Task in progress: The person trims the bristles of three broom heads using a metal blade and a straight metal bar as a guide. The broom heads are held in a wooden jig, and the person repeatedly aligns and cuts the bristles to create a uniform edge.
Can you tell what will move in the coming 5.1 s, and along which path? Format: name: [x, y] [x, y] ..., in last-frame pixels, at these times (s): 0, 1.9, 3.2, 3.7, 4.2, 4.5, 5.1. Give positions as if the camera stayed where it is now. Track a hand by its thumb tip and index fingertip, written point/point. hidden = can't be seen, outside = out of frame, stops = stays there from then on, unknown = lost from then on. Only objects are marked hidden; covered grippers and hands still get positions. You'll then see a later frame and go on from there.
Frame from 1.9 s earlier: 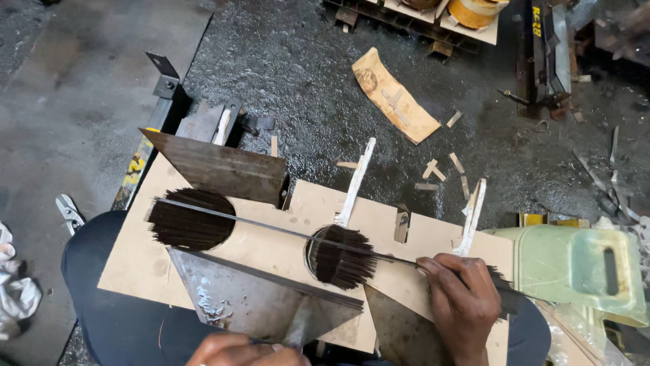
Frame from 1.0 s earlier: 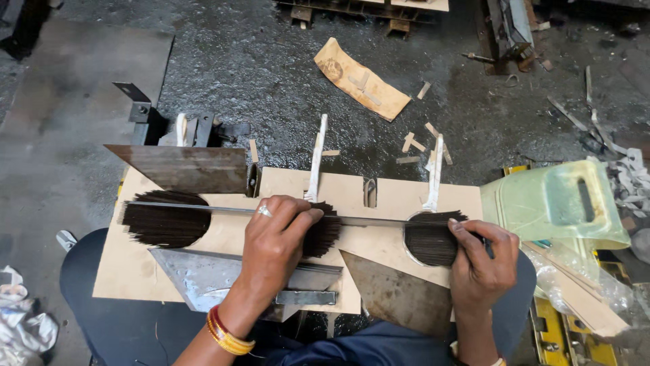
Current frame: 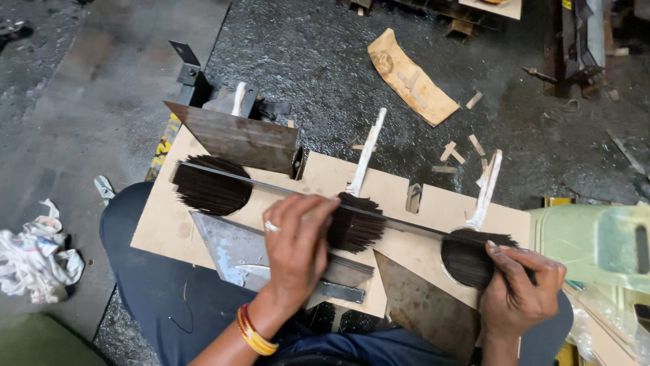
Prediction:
long thin metal strip: [343, 206] [333, 202] [418, 226] [370, 221] [347, 206] [340, 204] [341, 206]
left hand: [324, 223]/[335, 198] [371, 237]/[375, 230] unknown

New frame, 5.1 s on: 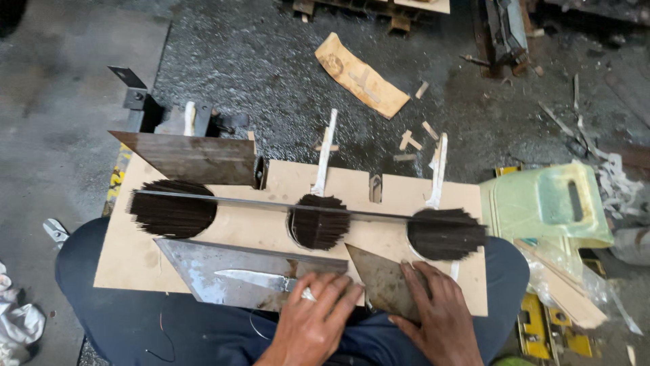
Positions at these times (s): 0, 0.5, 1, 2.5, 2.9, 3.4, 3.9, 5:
dark-handled knife: [274, 282] [274, 282] [274, 282] [300, 285] [392, 279] stops
rusty trapezoid metal plate: [391, 285] [432, 316] [468, 324] [477, 281] stops
short rusty metal sheet: hidden hidden hidden [275, 288] [275, 288] [277, 287] [272, 317] hidden
left hand: [344, 306]/[356, 280] [382, 331]/[381, 277] [398, 309]/[398, 301] [262, 318]/[275, 250] [261, 319]/[274, 250] [266, 319]/[284, 253] outside/[299, 284] [376, 272]/[369, 214]
right hand: [391, 321]/[404, 259] [424, 353]/[432, 277] [451, 310]/[448, 285] [334, 308]/[332, 283] [399, 312]/[410, 284] [324, 307]/[316, 298] [334, 324]/[338, 281] [524, 243]/[491, 210]

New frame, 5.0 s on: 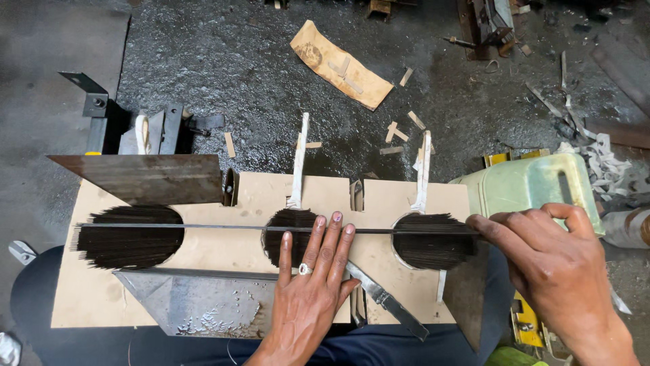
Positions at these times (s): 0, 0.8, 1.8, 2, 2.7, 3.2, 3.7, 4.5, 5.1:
dark-handled knife: [382, 297] [382, 297] [382, 297] [382, 297] [382, 297] [382, 297] [382, 297] [376, 291] [437, 309]
long thin metal strip: hidden hidden hidden hidden hidden hidden [235, 283] [201, 312] [156, 275]
left hand: [360, 288]/[348, 228] [354, 279]/[349, 228] [327, 248]/[337, 225] [328, 248]/[337, 228] [336, 260]/[337, 227] [296, 295]/[288, 248] [243, 345]/[244, 270] [212, 326]/[239, 296] [157, 300]/[181, 262]
right hand: [513, 252]/[478, 218] [514, 248]/[478, 216] [414, 238]/[386, 212] [416, 239]/[402, 216] [419, 239]/[415, 232] [392, 271]/[389, 259] [314, 302]/[305, 277] [376, 303]/[389, 276] [432, 328]/[427, 297]

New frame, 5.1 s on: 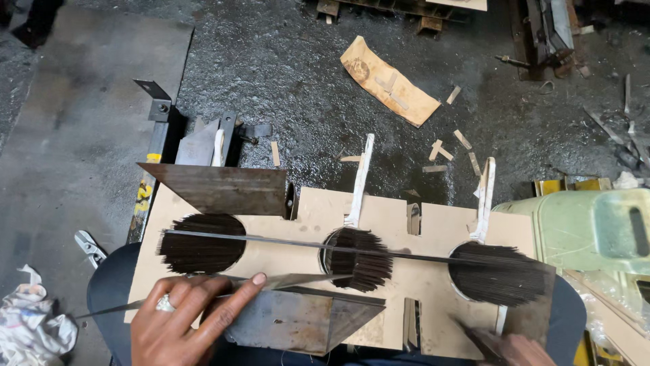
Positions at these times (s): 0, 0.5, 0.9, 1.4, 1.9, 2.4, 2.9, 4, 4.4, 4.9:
dark-handled knife: [484, 344] [423, 278] [403, 266] [391, 288] [403, 289] [430, 304] hidden hidden hidden hidden
long thin metal strip: [229, 287] [245, 266] [285, 253] [305, 250] [336, 249] [339, 250] [330, 247] [308, 243] stops
left hand: [227, 311]/[253, 276] [216, 299]/[249, 248] [252, 266]/[278, 238] [303, 265]/[341, 236] [302, 259]/[348, 233] [306, 257]/[350, 237] [317, 258]/[339, 233] [175, 241]/[162, 239] [173, 243]/[162, 239] [172, 246]/[161, 240]
right hand: [478, 363]/[472, 328] [465, 309]/[444, 270] [442, 295]/[424, 259] [416, 316]/[406, 289] [441, 326]/[422, 291] [449, 322]/[442, 294] [351, 260]/[340, 224] [335, 252]/[310, 233] [334, 251]/[310, 235] [331, 253]/[305, 235]

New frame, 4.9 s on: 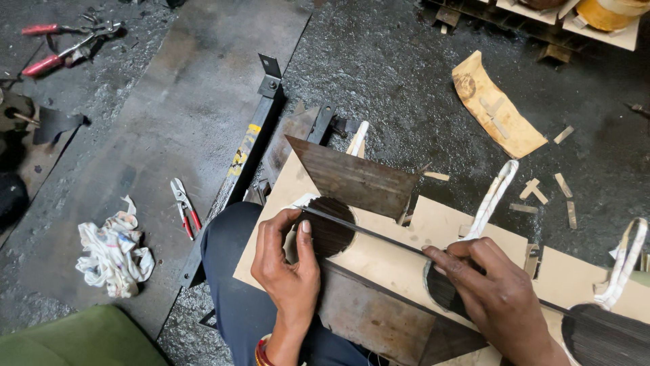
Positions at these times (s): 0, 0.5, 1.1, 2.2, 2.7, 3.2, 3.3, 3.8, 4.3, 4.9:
long thin metal strip: [435, 257] [434, 256] [434, 256] [431, 254] [438, 258] [466, 274] [470, 274] [462, 272] [465, 273] [471, 274]
left hand: [301, 222]/[293, 214] [301, 226]/[294, 220] [302, 223]/[292, 221] [304, 219]/[293, 224] [302, 217]/[293, 217] [297, 197]/[282, 194] [296, 193]/[288, 199] [292, 198]/[281, 205] [301, 201]/[286, 205] [300, 199]/[293, 209]
right hand: [449, 274]/[428, 248] [447, 272]/[427, 246] [446, 271]/[425, 245] [450, 273]/[422, 240] [450, 277]/[424, 238] [436, 269]/[424, 240] [436, 270]/[426, 245] [434, 275]/[432, 255] [442, 278]/[438, 259] [495, 292]/[497, 281]

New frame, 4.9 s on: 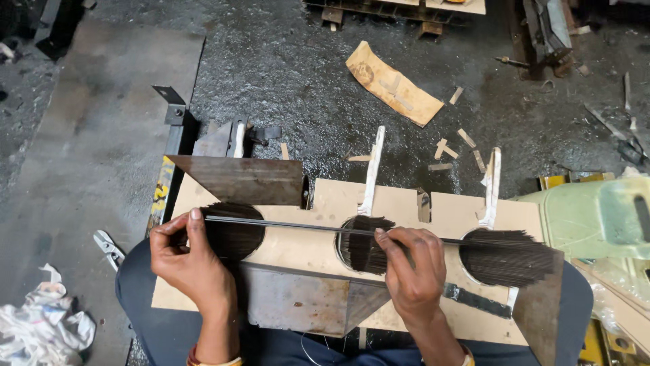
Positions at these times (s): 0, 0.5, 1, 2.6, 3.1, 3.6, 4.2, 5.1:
long thin metal strip: [361, 232] [358, 234] [358, 239] [354, 247] [344, 225] [366, 227] [364, 222] [364, 222]
left hand: [195, 211]/[191, 222] [199, 213]/[192, 224] [183, 216]/[178, 225] [180, 211]/[170, 219] [213, 213]/[203, 219] [214, 215]/[204, 224] [307, 361]/[308, 270] [312, 346]/[306, 275]
right hand: [386, 241]/[381, 231] [384, 240]/[385, 239] [366, 268]/[372, 245] [367, 269]/[369, 252] unknown

